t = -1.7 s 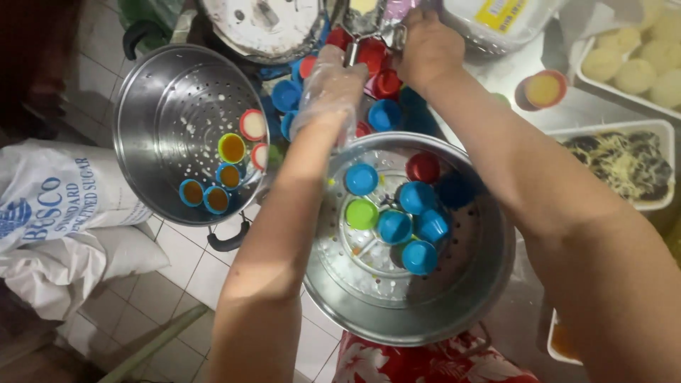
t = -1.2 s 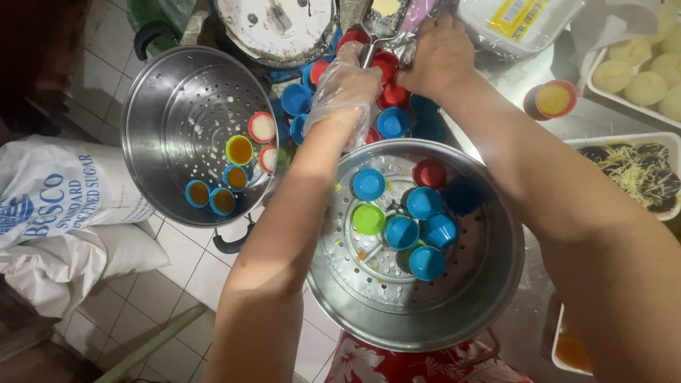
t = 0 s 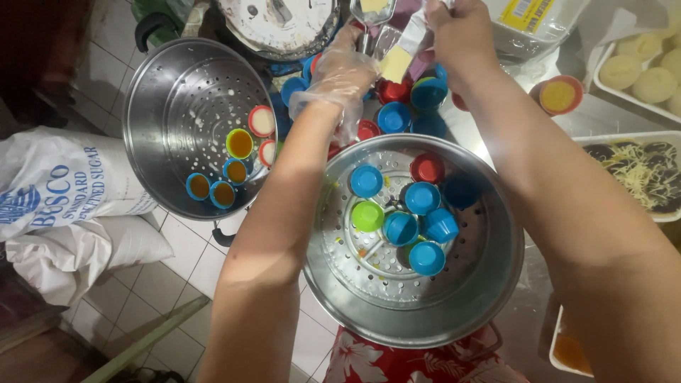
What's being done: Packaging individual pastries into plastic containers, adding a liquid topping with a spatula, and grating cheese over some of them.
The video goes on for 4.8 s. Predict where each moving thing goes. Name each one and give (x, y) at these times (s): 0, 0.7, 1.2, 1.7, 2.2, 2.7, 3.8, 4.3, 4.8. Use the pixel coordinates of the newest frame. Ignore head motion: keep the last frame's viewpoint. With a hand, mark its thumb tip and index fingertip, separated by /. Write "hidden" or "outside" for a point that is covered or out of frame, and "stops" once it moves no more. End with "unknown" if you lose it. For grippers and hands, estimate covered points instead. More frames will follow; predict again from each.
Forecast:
metal hand grater: (372, 11) (372, 17) (373, 24) (369, 25) (347, 21) (365, 16) (458, 85) (645, 310) outside
small block of cheese: (395, 64) (399, 65) (389, 65) (395, 53) (383, 49) (379, 38) (453, 153) (638, 343) outside
foil cheese wrapper: (415, 32) (409, 20) (429, 27) (426, 43) (453, 20) hidden hidden hidden hidden
left hand: (374, 64)/(370, 35) (390, 48)/(373, 31) (388, 63)/(373, 38) (385, 48)/(371, 25) (381, 28)/(343, 10) (395, 42)/(366, 18) (478, 166)/(443, 139) (605, 357)/(598, 361) outside
right hand: (433, 5)/(426, 8) (398, 35)/(412, 8) (418, 22)/(435, 1) (418, 14)/(425, 8) outside (399, 15)/(404, 17) (460, 142)/(450, 147) (652, 356)/(636, 338) outside

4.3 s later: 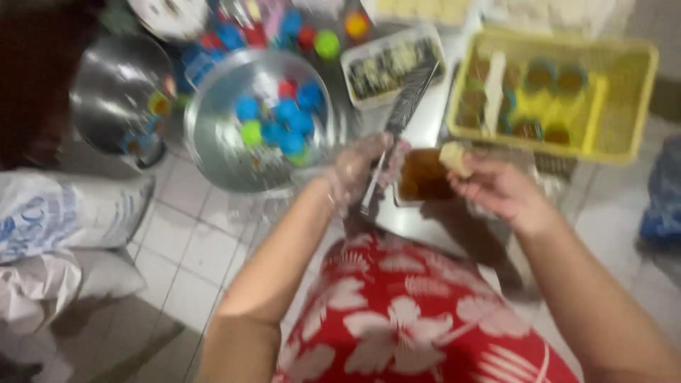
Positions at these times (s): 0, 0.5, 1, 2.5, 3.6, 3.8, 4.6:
metal hand grater: (409, 104) (461, 147) (441, 154) (460, 135) (471, 146) (469, 146) (435, 146)
small block of cheese: (454, 160) (529, 186) (509, 166) (515, 146) (490, 144) (499, 134) (447, 165)
left hand: (391, 143)/(398, 156) (429, 185)/(446, 202) (438, 200)/(434, 179) (440, 174)/(444, 159) (456, 184)/(454, 172) (456, 179)/(445, 159) (423, 187)/(425, 182)
right hand: (462, 163)/(456, 159) (546, 195)/(534, 178) (496, 171)/(505, 156) (499, 148)/(515, 140) (478, 148)/(487, 142) (484, 137)/(494, 129) (433, 164)/(437, 160)

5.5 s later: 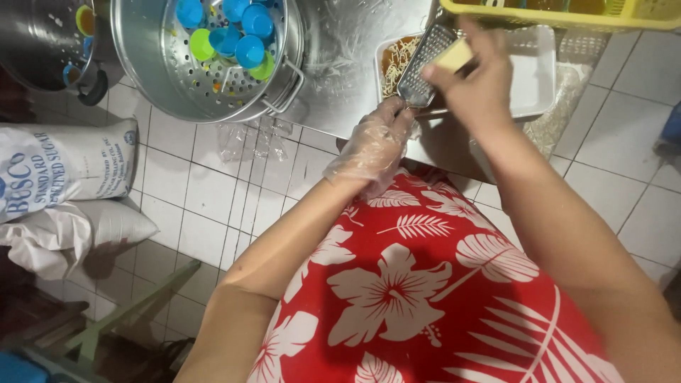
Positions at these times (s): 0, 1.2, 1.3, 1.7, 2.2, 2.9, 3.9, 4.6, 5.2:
metal hand grater: (425, 68) (417, 58) (414, 57) (364, 19) (361, 3) stops
small block of cheese: (452, 57) (466, 24) (435, 50) outside (390, 0) stops
white plastic spatula: outside outside outside outside outside outside (491, 47) hidden hidden
blue plastic mold cup: hidden hidden hidden outside outside outside (457, 25) (401, 15) (416, 21)
round brown pastry: hidden hidden hidden outside outside hidden (445, 35) (388, 21) (404, 26)
left hand: (407, 113)/(414, 104) (392, 108)/(403, 97) (408, 98)/(407, 93) (352, 69)/(351, 42) (334, 74)/(328, 26) outside outside/(457, 1) outside outside
right hand: (423, 68)/(455, 18) (439, 39)/outside (416, 58)/(428, 15) outside outside outside (557, 63)/(542, 42) (548, 234)/(535, 241) (653, 210)/(638, 212)

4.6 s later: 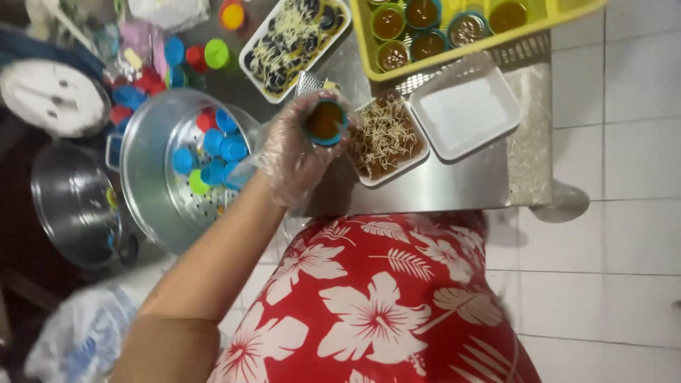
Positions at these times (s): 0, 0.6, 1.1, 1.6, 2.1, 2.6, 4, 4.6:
white plastic spatula: hidden hidden hidden (413, 115) (407, 131) (410, 111) (373, 99) (378, 85)
blue plastic mold cup: (326, 120) (346, 113) (357, 133) (365, 188) (371, 158) (376, 134) (353, 152) (320, 161)
round brown pastry: (325, 120) (345, 112) (356, 132) (362, 191) hidden hidden (348, 167) (372, 132)
left hand: (317, 99)/(327, 94) (327, 93)/(348, 84) (324, 118)/(359, 113) (338, 184)/(361, 143) (369, 150)/(359, 121) (378, 133)/(381, 116) (342, 134)/(351, 118) (310, 152)/(315, 144)
right hand: (603, 229)/(593, 239) outside unknown

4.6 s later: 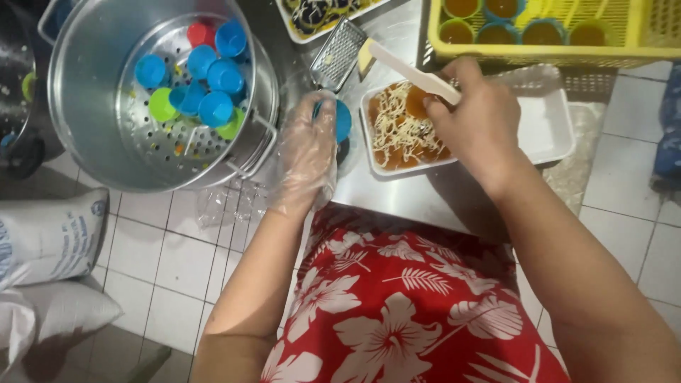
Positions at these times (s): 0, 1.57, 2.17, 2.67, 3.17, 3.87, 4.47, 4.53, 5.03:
white plastic spatula: (413, 72) hidden outside (474, 31) (485, 61) (416, 75) (440, 79) (420, 85) (523, 65)
blue plastic mold cup: (336, 120) (339, 105) stops
blue plastic mold cup: hidden outside outside (412, 39) (416, 54) (415, 41) (349, 132) (340, 141) (356, 168)
round brown pastry: (419, 102) hidden hidden (435, 99) stops
round brown pastry: hidden outside (454, 6) (407, 38) hidden hidden (412, 116) (409, 128) (420, 123)
left hand: (331, 102)/(334, 100) outside (466, 12)/outside (408, 1)/(421, 19) (442, 37)/(449, 38) (415, 63)/(422, 59) (329, 105)/(355, 106) (309, 116)/(349, 119) (344, 142)/(348, 136)

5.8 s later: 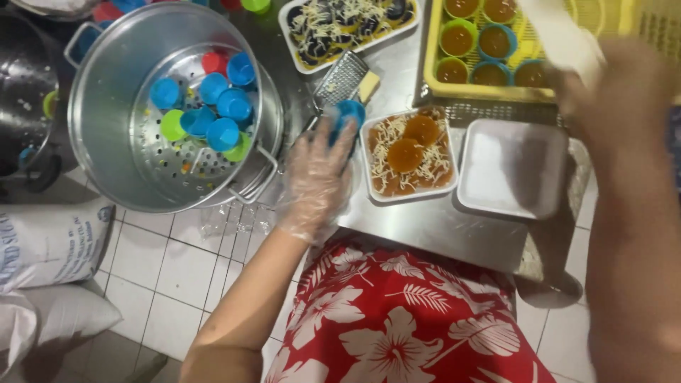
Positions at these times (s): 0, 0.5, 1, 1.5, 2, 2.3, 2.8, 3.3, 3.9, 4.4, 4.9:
white plastic spatula: (562, 37) (475, 3) (586, 85) (520, 116) (519, 115) (529, 126) (526, 169) (527, 181) (537, 202) (548, 193) (560, 183)
blue plastic mold cup: (349, 115) (338, 119) (262, 102) (187, 86) stops
blue plastic mold cup: (496, 43) (492, 40) (539, 116) (512, 143) (509, 145) (510, 150) (479, 164) (504, 179) (520, 186) (516, 183) (522, 172)
white foam tray of brown pastries: (410, 155) (410, 155) (410, 155) (391, 144) (388, 152) (387, 158) stops
left hand: (348, 161)/(352, 118) (319, 170)/(340, 123) (204, 90)/(186, 89) (443, 176)/(455, 150) (443, 203)/(423, 161) (460, 178)/(479, 148) (464, 121)/(488, 138) (496, 157)/(514, 159) (532, 157)/(529, 179) (525, 167)/(526, 179) (521, 146)/(536, 145)
right hand: (548, 71)/(583, 74) (486, 53)/(502, 5) (546, 124)/(575, 89) (509, 141)/(540, 121) (500, 145)/(531, 126) (497, 152)/(531, 128) (563, 206)/(561, 210) (555, 210)/(564, 217) (594, 230)/(587, 232) (595, 223)/(586, 238) (601, 214)/(601, 241)

